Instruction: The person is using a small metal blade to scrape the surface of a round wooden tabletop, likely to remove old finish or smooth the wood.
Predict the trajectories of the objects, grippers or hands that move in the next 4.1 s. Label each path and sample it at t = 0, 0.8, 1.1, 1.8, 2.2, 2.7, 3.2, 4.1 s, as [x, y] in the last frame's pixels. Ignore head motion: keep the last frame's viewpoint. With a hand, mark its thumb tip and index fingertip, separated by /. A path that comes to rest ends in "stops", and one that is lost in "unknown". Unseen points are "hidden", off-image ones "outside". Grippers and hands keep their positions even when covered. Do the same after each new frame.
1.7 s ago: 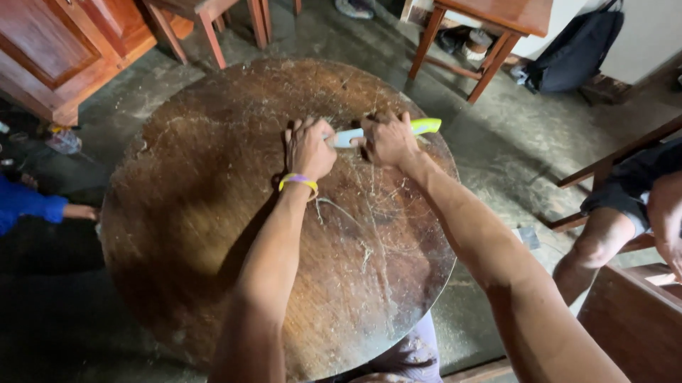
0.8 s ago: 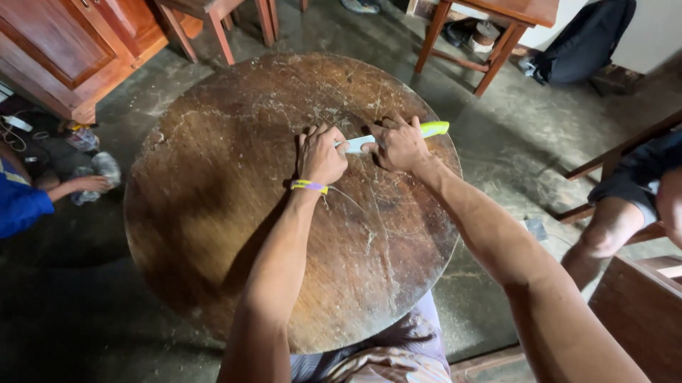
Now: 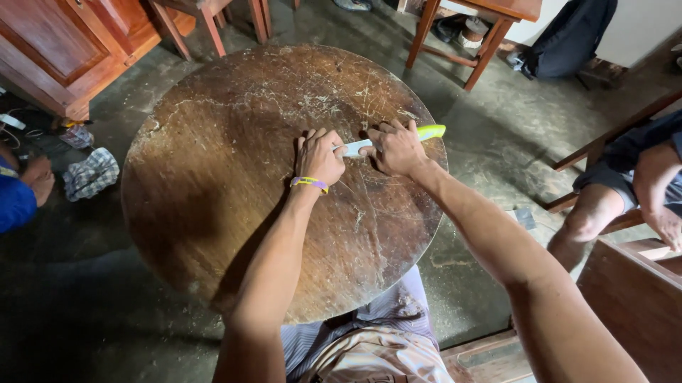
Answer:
knife with lime-green handle: [367, 146] [379, 175] [385, 190] [398, 227] [397, 228] [448, 277] [413, 242] [350, 117]
left hand: [342, 150]/[338, 149] [353, 183]/[350, 181] [360, 197]/[355, 197] [377, 235]/[370, 235] [378, 237]/[369, 237] [419, 297]/[417, 293] [387, 254]/[388, 245] [327, 124]/[327, 121]
right hand: [367, 151]/[377, 144] [375, 179]/[390, 172] [381, 193]/[397, 186] [390, 233]/[409, 220] [392, 235]/[408, 221] [454, 290]/[455, 273] [412, 249]/[420, 235] [353, 125]/[352, 110]

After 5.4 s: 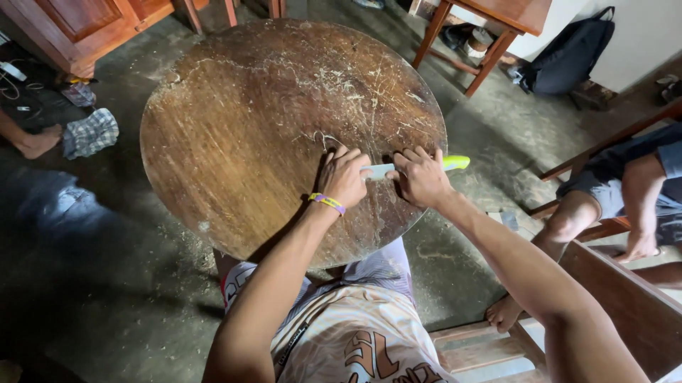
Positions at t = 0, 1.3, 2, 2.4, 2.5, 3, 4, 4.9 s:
knife with lime-green handle: [388, 169] [375, 125] [378, 131] [387, 151] [387, 149] [389, 164] [389, 164] [398, 188]
left hand: [368, 173]/[364, 172] [353, 130]/[352, 129] [358, 128]/[357, 131] [362, 142]/[363, 147] [363, 141]/[365, 145] [365, 153]/[367, 154] [372, 159]/[373, 160] [381, 179]/[380, 182]
right hand: [386, 175]/[401, 170] [385, 134]/[387, 129] [385, 134]/[383, 126] [391, 153]/[393, 144] [392, 152]/[397, 146] [395, 169]/[398, 155] [410, 183]/[403, 162] [406, 195]/[410, 189]

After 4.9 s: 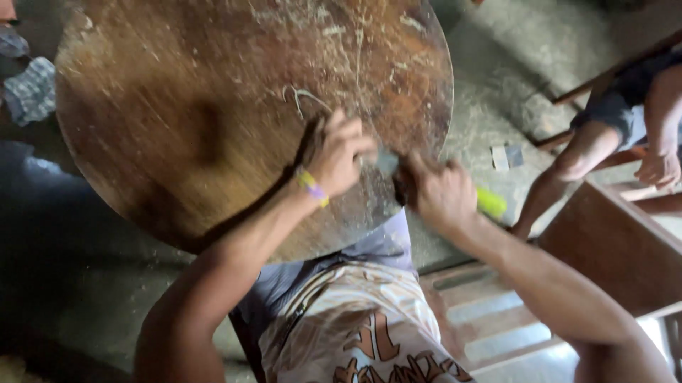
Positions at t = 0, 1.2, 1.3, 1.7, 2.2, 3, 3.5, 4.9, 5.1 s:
knife with lime-green handle: [391, 163] [389, 180] [389, 166] [387, 163] [389, 186] [378, 160] [387, 177] [483, 218] [548, 207]
left hand: [370, 150]/[369, 155] [372, 161]/[366, 171] [376, 156]/[366, 162] [370, 150]/[367, 160] [363, 165]/[368, 171] [360, 154]/[356, 155] [365, 164]/[360, 169] [370, 231]/[309, 165] [472, 301]/[481, 231]
right hand: [401, 173]/[405, 163] [409, 196]/[409, 177] [405, 187]/[406, 171] [398, 181]/[403, 172] [402, 199]/[406, 179] [389, 176]/[391, 157] [407, 190]/[406, 166] [489, 237]/[485, 238] [544, 225]/[550, 244]

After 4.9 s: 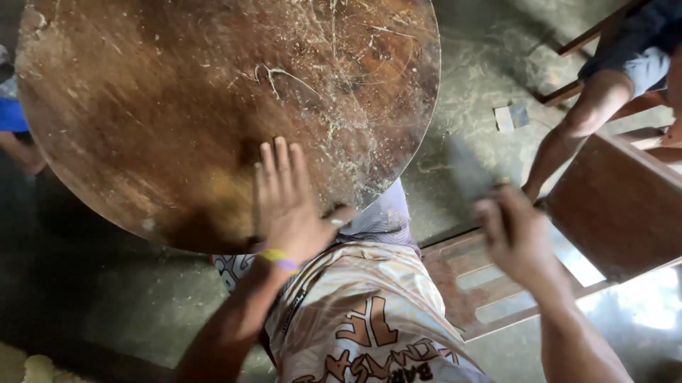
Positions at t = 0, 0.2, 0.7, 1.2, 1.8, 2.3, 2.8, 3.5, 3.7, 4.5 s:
knife with lime-green handle: [478, 187] [547, 170] [562, 187] [583, 172] [587, 196] [577, 184] [506, 174] [372, 110] [361, 116] [356, 126]
left hand: [360, 210]/[290, 145] [472, 271]/[478, 200] [361, 142]/[346, 122] [295, 65]/[229, 25] [376, 22]/[372, 28] [559, 163]/[583, 119] [304, 15]/outside [333, 109]/[337, 95] [323, 109]/[320, 113] [317, 117]/[314, 122]
right hand: [485, 206]/[482, 207] [543, 189]/[550, 210] [555, 193]/[555, 214] [578, 193]/[575, 198] [576, 208]/[570, 216] [564, 180]/[554, 197] [506, 186]/[501, 205] [380, 122]/[392, 113] [368, 130]/[378, 110] [354, 135]/[371, 123]

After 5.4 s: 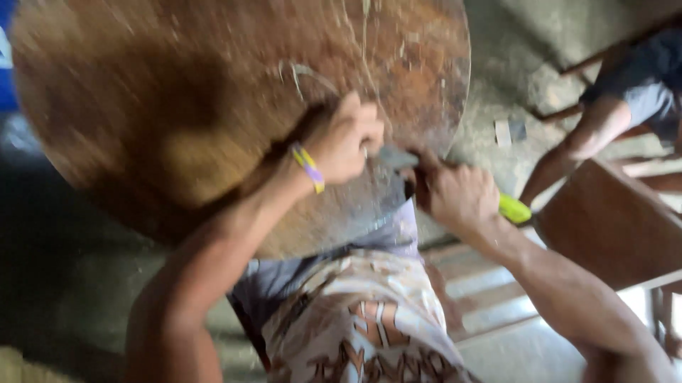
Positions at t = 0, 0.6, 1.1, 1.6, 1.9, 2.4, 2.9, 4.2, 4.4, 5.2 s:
knife with lime-green handle: [405, 162] [412, 194] [411, 194] [407, 198] [404, 203] [400, 213] [399, 218] [393, 228] [388, 220] [391, 210]
left hand: [365, 152]/[365, 158] [372, 165]/[368, 172] [372, 172]/[363, 178] [368, 184]/[359, 190] [369, 187]/[361, 196] [365, 192]/[355, 200] [370, 196]/[359, 203] [367, 204]/[351, 210] [359, 195]/[348, 203] [357, 197]/[347, 203]
right hand: [410, 180]/[418, 164] [418, 203]/[427, 188] [412, 206]/[424, 199] [408, 223]/[422, 217] [417, 227]/[424, 213] [405, 229]/[418, 227] [405, 234]/[416, 229] [405, 242]/[413, 237] [398, 238]/[406, 235] [398, 229]/[407, 221]

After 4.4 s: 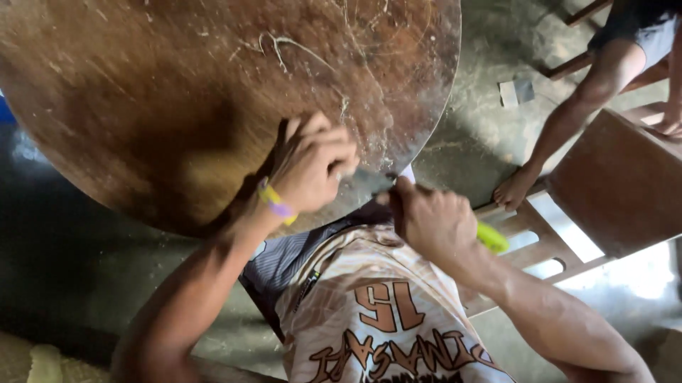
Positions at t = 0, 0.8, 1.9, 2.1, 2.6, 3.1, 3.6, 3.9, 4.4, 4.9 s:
knife with lime-green handle: [382, 184] [383, 174] [410, 140] [411, 144] [412, 127] [409, 154] [408, 146] [400, 156] [400, 174] [397, 177]
left hand: [349, 162]/[337, 170] [348, 164]/[337, 170] [360, 133]/[369, 142] [362, 129]/[368, 135] [375, 119]/[366, 125] [372, 141]/[365, 150] [370, 146]/[365, 153] [368, 142]/[359, 151] [370, 152]/[360, 163] [367, 154]/[354, 165]
right hand: [393, 201]/[402, 198] [391, 192]/[401, 184] [417, 159]/[435, 154] [411, 153]/[428, 139] [415, 144]/[424, 134] [425, 174]/[431, 165] [425, 174]/[430, 166] [407, 168]/[417, 165] [414, 187]/[420, 183] [411, 195]/[416, 182]

